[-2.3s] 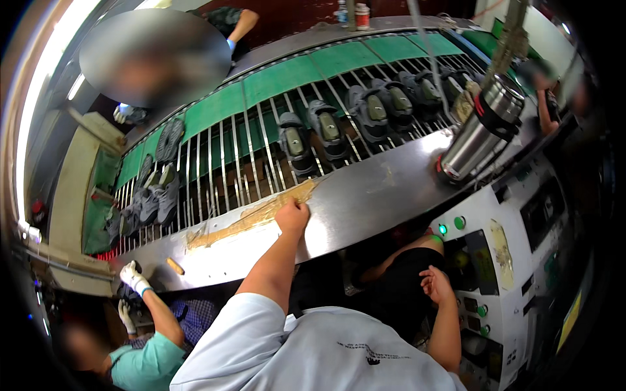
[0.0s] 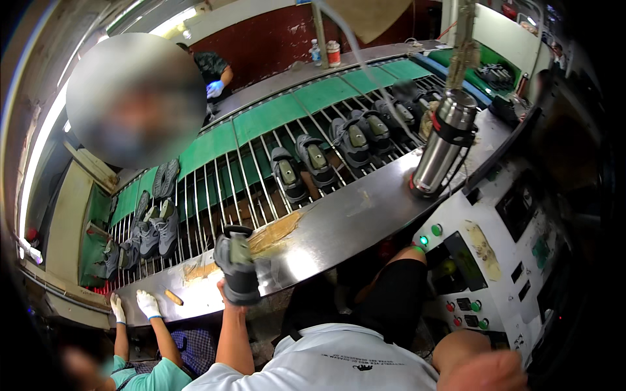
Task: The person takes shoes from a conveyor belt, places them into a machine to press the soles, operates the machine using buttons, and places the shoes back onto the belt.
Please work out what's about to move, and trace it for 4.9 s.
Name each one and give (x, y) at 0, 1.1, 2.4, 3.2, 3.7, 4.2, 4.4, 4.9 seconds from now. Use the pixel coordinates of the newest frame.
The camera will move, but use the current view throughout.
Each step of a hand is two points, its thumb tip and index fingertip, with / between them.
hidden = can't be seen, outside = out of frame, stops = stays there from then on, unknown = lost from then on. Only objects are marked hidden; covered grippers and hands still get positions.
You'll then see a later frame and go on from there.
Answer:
gray sneaker on green last: (238, 266) (533, 225) (527, 197) hidden hidden hidden hidden hidden
gray sneaker on green last: hidden (569, 270) (572, 275) (573, 302) (513, 310) (298, 231) (267, 198) (265, 184)
left hand: (214, 265)/(235, 244) (336, 248)/(336, 250) (427, 227)/(433, 232) (366, 257)/(373, 258) (438, 291)/(453, 281) (286, 244)/(291, 229) (266, 202)/(261, 192) (263, 180)/(244, 174)
right hand: outside (547, 226)/(554, 223) (561, 285)/(575, 283) unknown

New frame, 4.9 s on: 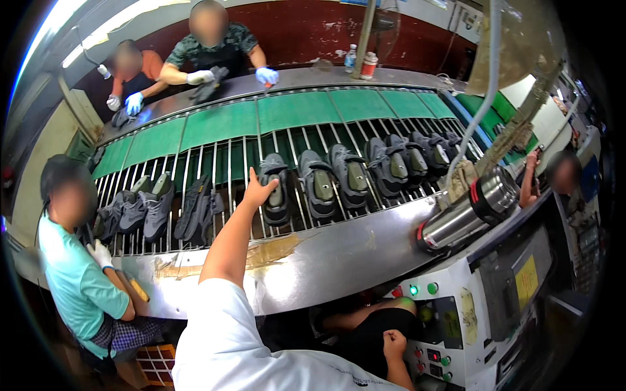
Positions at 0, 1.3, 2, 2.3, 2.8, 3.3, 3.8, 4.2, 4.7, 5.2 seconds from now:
gray sneaker on green last: (275, 189) (309, 206) stops
gray sneaker on green last: (196, 210) (360, 295) outside (529, 369) (524, 355) (526, 360) (526, 360) hidden hidden hidden
left hand: (274, 184)/(254, 169) (308, 310)/(337, 292) (342, 296)/(339, 293) (319, 276)/(314, 276) (322, 280)/(319, 280) (415, 386)/(412, 384) (403, 354)/(402, 352) outside unknown
right hand: (385, 336)/(384, 337) (399, 323)/(404, 304) outside unknown

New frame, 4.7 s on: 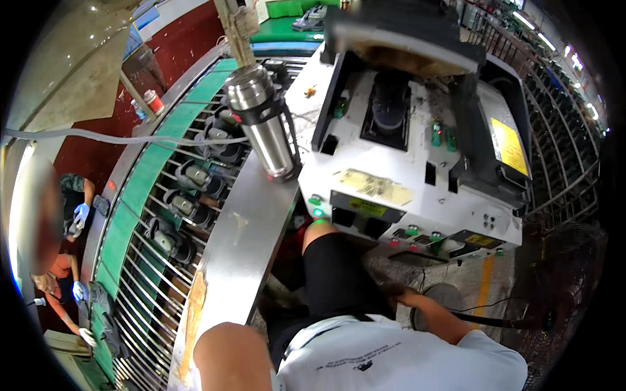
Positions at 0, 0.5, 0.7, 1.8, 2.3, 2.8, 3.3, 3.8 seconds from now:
gray sneaker on green last: (389, 103) (389, 103) (389, 103) (378, 74) (399, 91) (419, 117) (252, 277) (176, 298)
right hand: (392, 295)/(391, 288) (378, 256)/(377, 252) (377, 179)/(377, 172) (378, 99)/(411, 81) (387, 118)/(419, 101) (394, 144)/(428, 128) (309, 259)/(298, 239) (287, 252)/(282, 243)

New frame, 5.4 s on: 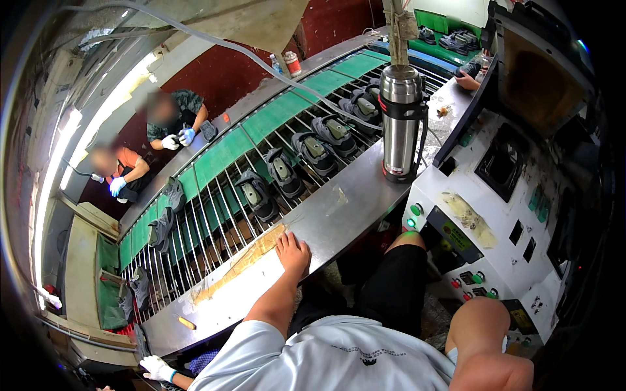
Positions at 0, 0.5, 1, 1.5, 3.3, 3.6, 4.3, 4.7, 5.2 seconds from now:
gray sneaker on green last: hidden hidden (574, 222) (587, 231) (238, 210) stops
gray sneaker on green last: (161, 230) (161, 230) (161, 230) (161, 230) (161, 230) (161, 230) (161, 232) (166, 237) (179, 260)

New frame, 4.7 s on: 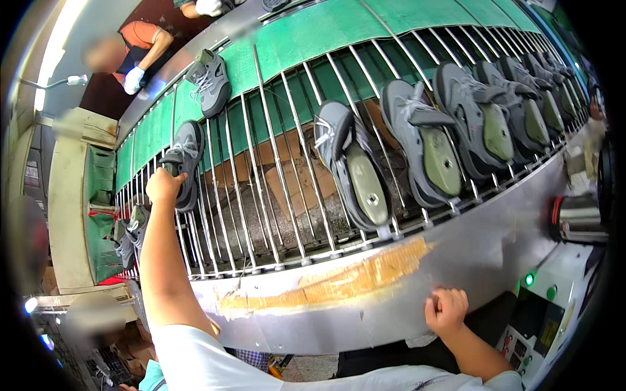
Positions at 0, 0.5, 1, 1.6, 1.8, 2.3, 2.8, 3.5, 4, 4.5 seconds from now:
gray sneaker on green last: (183, 164) (204, 207) (245, 256) hidden hidden hidden hidden hidden hidden hidden
left hand: (186, 175)/(163, 176) (194, 221)/(187, 215) (226, 290)/(231, 269) (497, 387)/(501, 378) (481, 355)/(470, 358) (482, 328)/(472, 337) (487, 376)/(485, 372) (502, 287)/(497, 284) (471, 258)/(466, 250) (478, 260)/(471, 251)
right hand: (432, 301)/(436, 296) (427, 298)/(429, 294) (419, 331)/(435, 302) unknown

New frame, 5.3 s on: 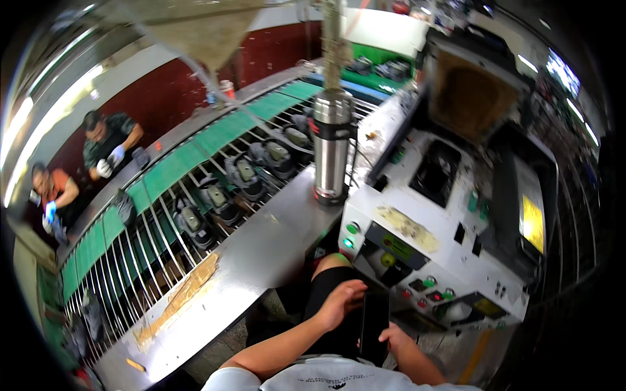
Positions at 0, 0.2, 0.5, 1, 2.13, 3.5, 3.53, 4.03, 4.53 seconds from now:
black smartphone: (375, 324) (384, 332) (386, 327) (394, 302) (374, 303) (373, 308) (373, 308) (382, 293) (383, 291)
left hand: (349, 288)/(361, 286) (383, 302)/(391, 302) (385, 291)/(393, 293) (312, 270)/(314, 271) (255, 260)/(253, 262) (252, 263)/(250, 265) stops
right hand: (383, 340)/(363, 325) (394, 342)/(376, 331) (409, 315)/(377, 321) (410, 294)/(385, 301) (389, 293)/(365, 298) (387, 297)/(363, 304) (387, 298)/(363, 304) (398, 285)/(373, 289) (398, 285)/(375, 284)

